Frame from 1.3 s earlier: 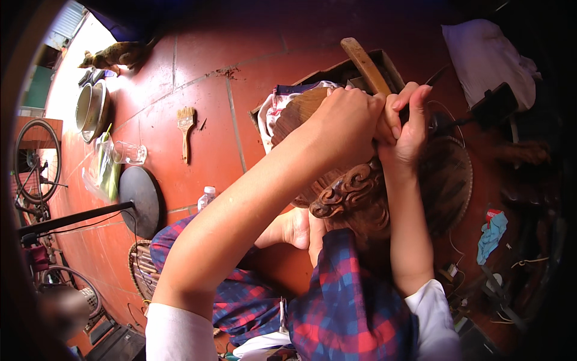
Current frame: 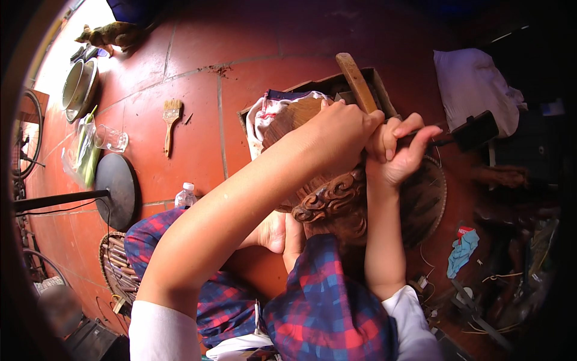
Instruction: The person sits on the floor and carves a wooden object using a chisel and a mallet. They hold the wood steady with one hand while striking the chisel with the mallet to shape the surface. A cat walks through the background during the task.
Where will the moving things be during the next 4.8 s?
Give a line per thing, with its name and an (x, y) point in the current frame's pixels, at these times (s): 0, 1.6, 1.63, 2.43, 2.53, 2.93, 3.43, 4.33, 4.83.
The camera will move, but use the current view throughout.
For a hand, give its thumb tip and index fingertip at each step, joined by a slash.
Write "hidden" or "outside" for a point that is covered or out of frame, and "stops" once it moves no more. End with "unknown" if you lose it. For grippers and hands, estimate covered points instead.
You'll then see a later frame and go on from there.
dark metal chisel: (408, 138) (400, 114) (403, 118) (389, 123) (392, 123) (397, 129) (386, 126) (379, 111) (383, 111)
left hand: (353, 158)/(368, 128) (356, 161)/(358, 130) (359, 167)/(360, 134) (349, 154)/(354, 127) (353, 159)/(358, 128) (348, 155)/(356, 126) (346, 160)/(355, 127) (340, 153)/(340, 120) (336, 149)/(342, 119)
right hand: (442, 132)/(404, 136) (421, 104)/(394, 118) (425, 104)/(397, 117) (399, 107)/(380, 129) (414, 105)/(384, 123) (417, 113)/(391, 128) (407, 104)/(382, 122) (375, 97)/(371, 124) (370, 93)/(375, 123)

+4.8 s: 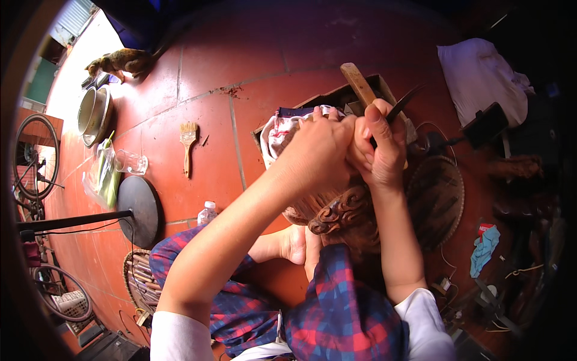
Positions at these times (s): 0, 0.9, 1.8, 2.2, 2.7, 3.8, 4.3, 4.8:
dark metal chisel: (384, 123) (383, 125) (377, 126) (381, 126) (364, 132) (356, 124) (370, 121) (358, 131)
carved wooden piece: (337, 201) (335, 202) (335, 204) (334, 203) (330, 205) (332, 204) (332, 204) (327, 207)
left hand: (346, 162)/(349, 132) (349, 160)/(341, 138) (348, 170)/(345, 140) (339, 164)/(346, 135) (335, 185)/(344, 136) (334, 173)/(329, 144) (328, 165)/(329, 142) (331, 175)/(333, 145)
right hand: (370, 107)/(378, 135) (361, 109)/(376, 137) (359, 118)/(376, 141) (362, 108)/(374, 136) (339, 127)/(357, 147) (340, 120)/(336, 134) (341, 114)/(357, 137) (328, 123)/(345, 147)

